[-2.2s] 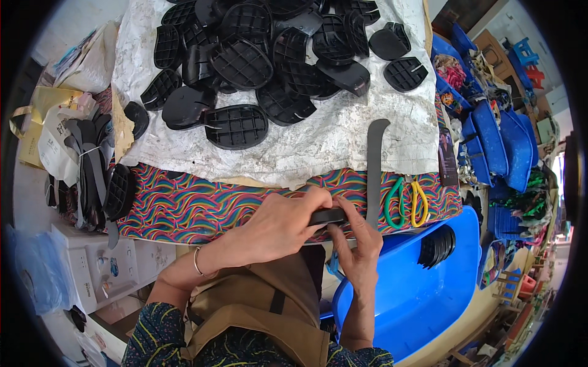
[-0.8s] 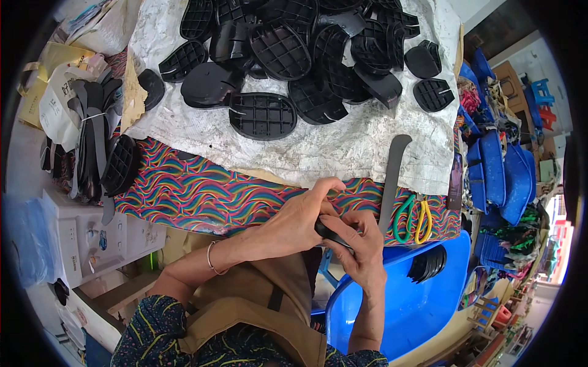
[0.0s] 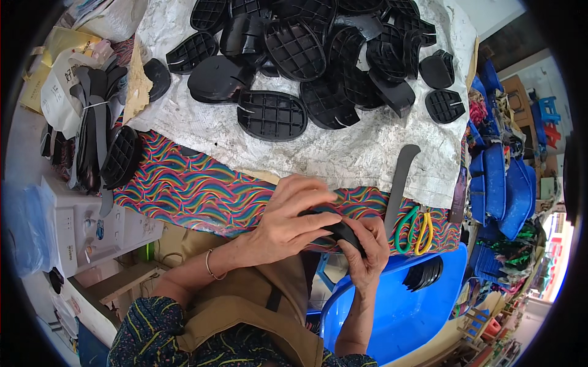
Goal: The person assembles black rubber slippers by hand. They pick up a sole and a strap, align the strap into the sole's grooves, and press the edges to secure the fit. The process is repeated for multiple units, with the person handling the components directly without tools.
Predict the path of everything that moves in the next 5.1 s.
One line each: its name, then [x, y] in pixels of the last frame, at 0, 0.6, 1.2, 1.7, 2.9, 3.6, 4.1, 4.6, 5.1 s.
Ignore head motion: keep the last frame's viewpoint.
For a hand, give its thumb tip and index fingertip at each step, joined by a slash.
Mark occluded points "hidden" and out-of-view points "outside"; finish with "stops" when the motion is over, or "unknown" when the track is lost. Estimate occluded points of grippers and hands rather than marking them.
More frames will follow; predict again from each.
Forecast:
black plastic heel piece with edge strip: [334, 228] [339, 227] [335, 223] [348, 226] [340, 212] [338, 220] [330, 218] [332, 218] [327, 220]
left hand: [323, 233]/[338, 212] [325, 224]/[331, 204] [323, 214]/[312, 207] [318, 204]/[311, 193] [316, 222]/[346, 196] [322, 224]/[350, 208] [316, 223]/[344, 206] [319, 218]/[343, 207] [317, 218]/[339, 210]
right hand: [334, 244]/[347, 219] [339, 233]/[350, 213] [338, 229]/[350, 211] [367, 225]/[377, 211] [351, 227]/[360, 213] [342, 223]/[351, 223] [334, 219]/[342, 211] [352, 231]/[368, 210] [339, 228]/[342, 229]

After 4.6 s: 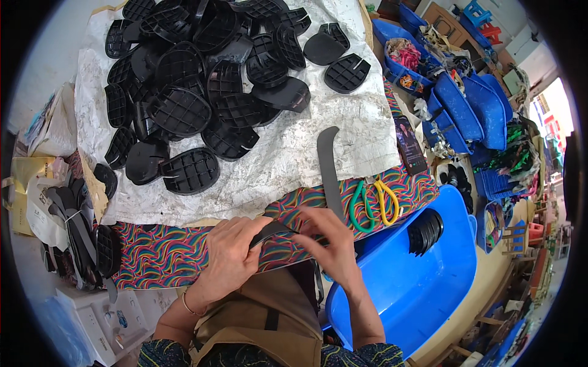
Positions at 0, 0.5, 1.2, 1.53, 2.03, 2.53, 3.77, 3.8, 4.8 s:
black plastic heel piece with edge strip: [269, 234] [269, 237] [286, 230] [299, 225] [305, 236] [300, 244] [287, 274] [288, 274] [284, 277]
left hand: [257, 239]/[269, 221] [257, 240]/[267, 225] [266, 260]/[279, 255] [262, 237]/[278, 224] [274, 232]/[283, 229] [276, 232]/[289, 226] [279, 254]/[285, 252] [278, 257]/[286, 251] [266, 259]/[286, 249]
right hand: [298, 236]/[303, 212] [287, 239]/[291, 238] [328, 220]/[302, 207] [339, 231]/[319, 213] [341, 242]/[322, 221] [336, 240]/[318, 225] [305, 240]/[304, 257] [306, 240]/[303, 258] [307, 236]/[294, 253]

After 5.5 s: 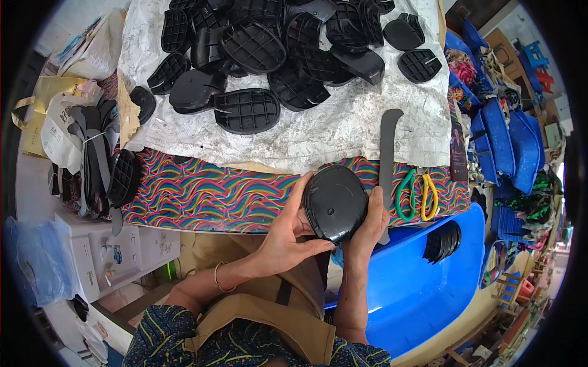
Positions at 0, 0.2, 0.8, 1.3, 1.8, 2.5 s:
black plastic heel piece with edge strip: [335, 204] [337, 202] [307, 188] [308, 190] [299, 187] [311, 230]
left hand: [333, 243]/[308, 172] [330, 233]/[308, 171] [298, 180]/[321, 145] [294, 178]/[328, 144] [280, 190]/[324, 136] [306, 227]/[326, 213]
right hand: [381, 190]/[357, 204] [380, 195]/[357, 201] [359, 212]/[334, 192] [329, 226]/[329, 224] [319, 227]/[310, 234] [344, 213]/[338, 204]

